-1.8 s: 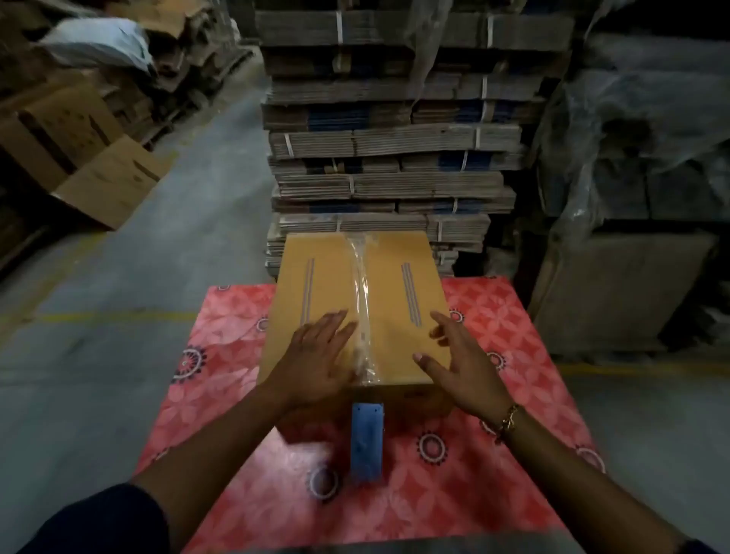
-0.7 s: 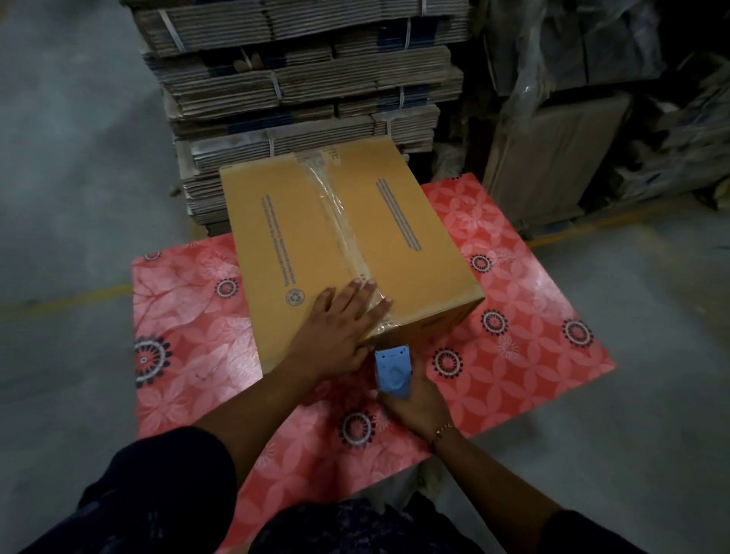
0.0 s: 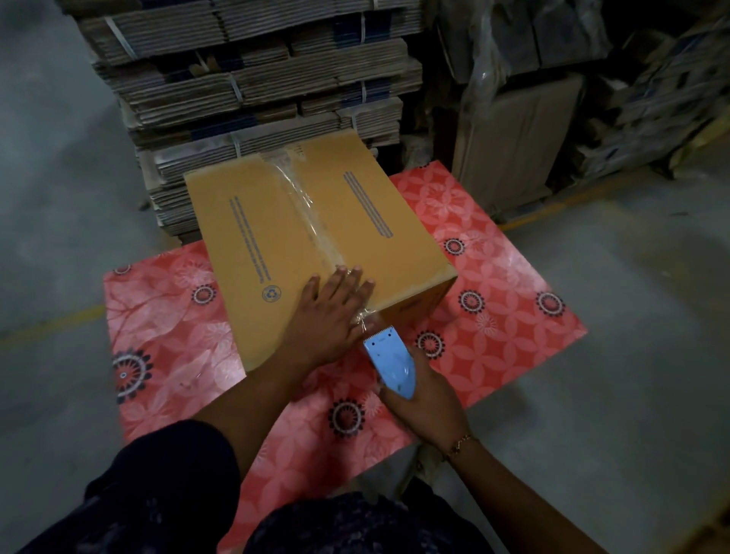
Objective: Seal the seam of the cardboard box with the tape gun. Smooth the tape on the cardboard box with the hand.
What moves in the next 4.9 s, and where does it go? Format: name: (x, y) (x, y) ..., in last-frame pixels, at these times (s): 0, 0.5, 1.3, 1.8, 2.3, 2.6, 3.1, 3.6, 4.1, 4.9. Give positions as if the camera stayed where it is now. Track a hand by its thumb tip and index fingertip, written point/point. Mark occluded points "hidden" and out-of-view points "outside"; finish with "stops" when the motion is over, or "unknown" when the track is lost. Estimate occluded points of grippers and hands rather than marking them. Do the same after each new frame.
blue tape gun with tape roll: (391, 364) (401, 375) (390, 386) (396, 388) stops
left hand: (369, 322)/(366, 282) (369, 322)/(366, 283) (372, 321)/(366, 280) (371, 320)/(365, 281) (365, 337)/(376, 316) (356, 331)/(367, 331) (355, 332)/(368, 316) (367, 341)/(358, 307) (362, 317)/(336, 285) (355, 333)/(335, 283)
right hand: (377, 391)/(396, 347) (389, 394)/(404, 371) (405, 414)/(386, 379) (385, 333)/(386, 343) (386, 336)/(388, 345) (384, 334)/(386, 344) (377, 327)/(379, 336) (388, 329)/(391, 335) (371, 317)/(361, 278) (384, 321)/(357, 273)

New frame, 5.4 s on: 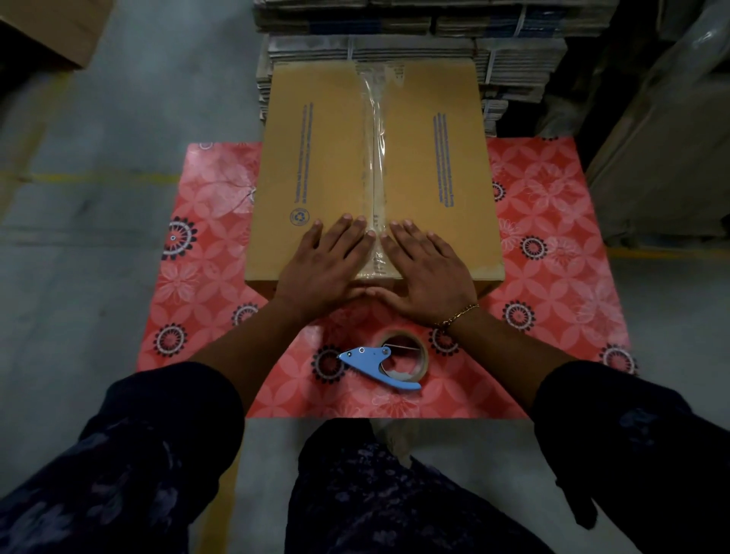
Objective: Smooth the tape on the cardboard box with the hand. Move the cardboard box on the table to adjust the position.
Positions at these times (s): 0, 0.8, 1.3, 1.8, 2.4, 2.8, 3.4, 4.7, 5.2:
brown cardboard box: (375, 178) (375, 178) (375, 178) (375, 178) (375, 178) (375, 178) (363, 185) (240, 197) (240, 197)
blue tape gun with tape roll: (389, 361) (389, 361) (389, 361) (389, 361) (389, 361) (389, 361) (389, 361) (389, 361) (383, 331)
left hand: (372, 282)/(362, 230) (377, 278)/(363, 232) (376, 290)/(364, 231) (378, 276)/(364, 231) (357, 291)/(363, 233) (347, 274)/(337, 228) (263, 236)/(260, 243) (303, 259)/(296, 225) (302, 256)/(301, 238)
right hand: (373, 284)/(389, 232) (397, 293)/(388, 235) (378, 277)/(386, 233) (388, 286)/(388, 233) (397, 291)/(389, 232) (426, 267)/(445, 224) (443, 239)/(452, 236) (405, 354)/(433, 373) (419, 335)/(410, 321)

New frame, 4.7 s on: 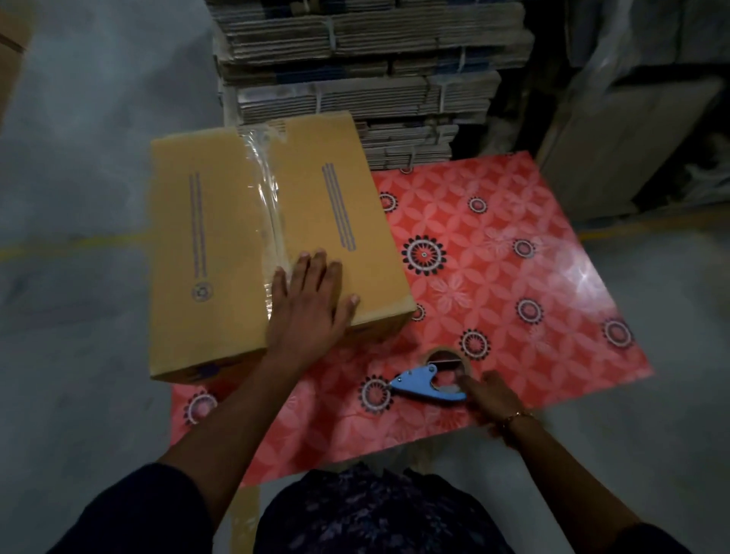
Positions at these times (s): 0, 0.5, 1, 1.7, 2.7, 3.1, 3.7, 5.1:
blue tape gun with tape roll: (435, 378) (437, 351) (439, 254) (459, 196) (406, 238) (389, 253) (382, 258) (382, 258)
left hand: (350, 297)/(332, 266) (356, 295)/(340, 278) (438, 256)/(474, 261) (460, 208)/(481, 199) (393, 240)/(423, 245) (378, 254)/(377, 259) (361, 306)/(366, 292) (392, 330)/(390, 312)
right hand: (454, 368)/(475, 381) (473, 347)/(462, 336) (469, 208)/(456, 184) (548, 267)/(504, 294) (460, 329)/(463, 343) (419, 334)/(423, 344) (405, 333)/(407, 345) (420, 318)/(416, 314)

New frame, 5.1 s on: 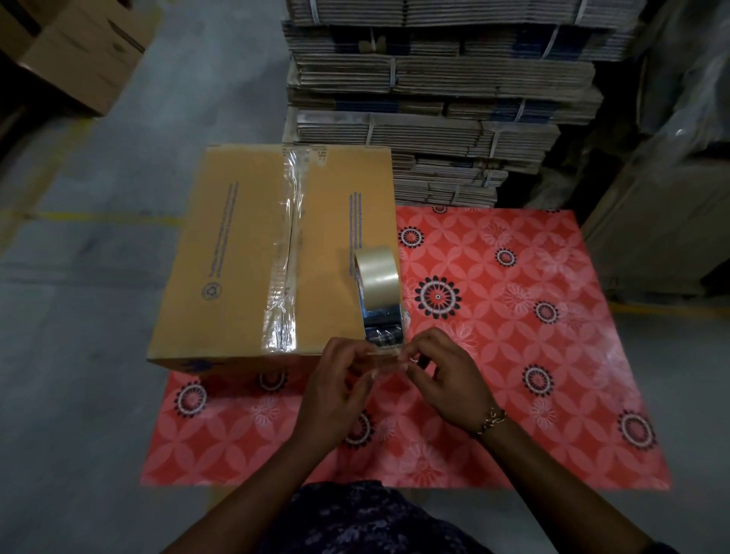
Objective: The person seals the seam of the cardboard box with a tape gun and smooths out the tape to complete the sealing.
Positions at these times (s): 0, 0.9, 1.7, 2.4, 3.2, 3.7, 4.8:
blue tape gun with tape roll: (379, 294) (379, 294) (379, 294) (379, 294) (379, 294) (379, 294) (396, 294)
left hand: (374, 369)/(375, 350) (375, 355)/(372, 361) (378, 357)/(375, 363) (386, 342)/(385, 362) (382, 339)/(390, 368) (383, 357)/(388, 368) (368, 303)/(374, 288)
right hand: (404, 363)/(400, 358) (406, 341)/(406, 349) (391, 345)/(387, 359) (393, 343)/(393, 362) (389, 339)/(386, 366) (396, 350)/(389, 369) (386, 305)/(414, 296)

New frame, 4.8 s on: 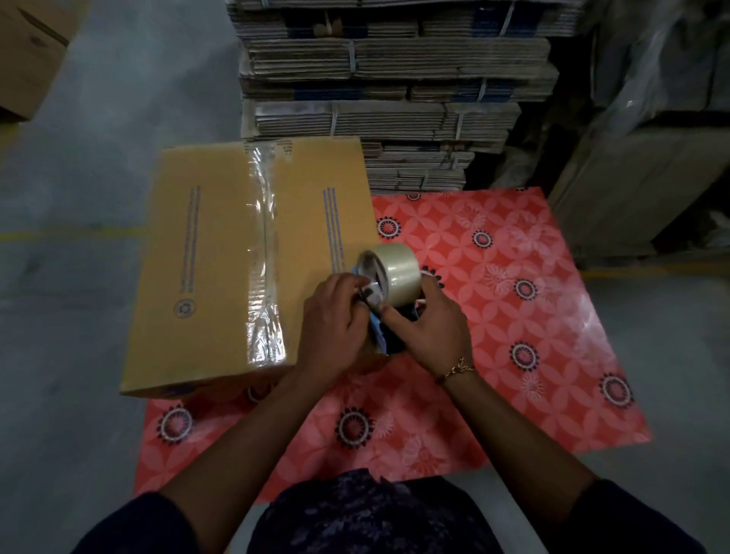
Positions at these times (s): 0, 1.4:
blue tape gun with tape roll: (387, 292) (533, 291)
left hand: (359, 305)/(363, 288) (400, 311)/(391, 297)
right hand: (378, 305)/(405, 292) (550, 300)/(545, 310)

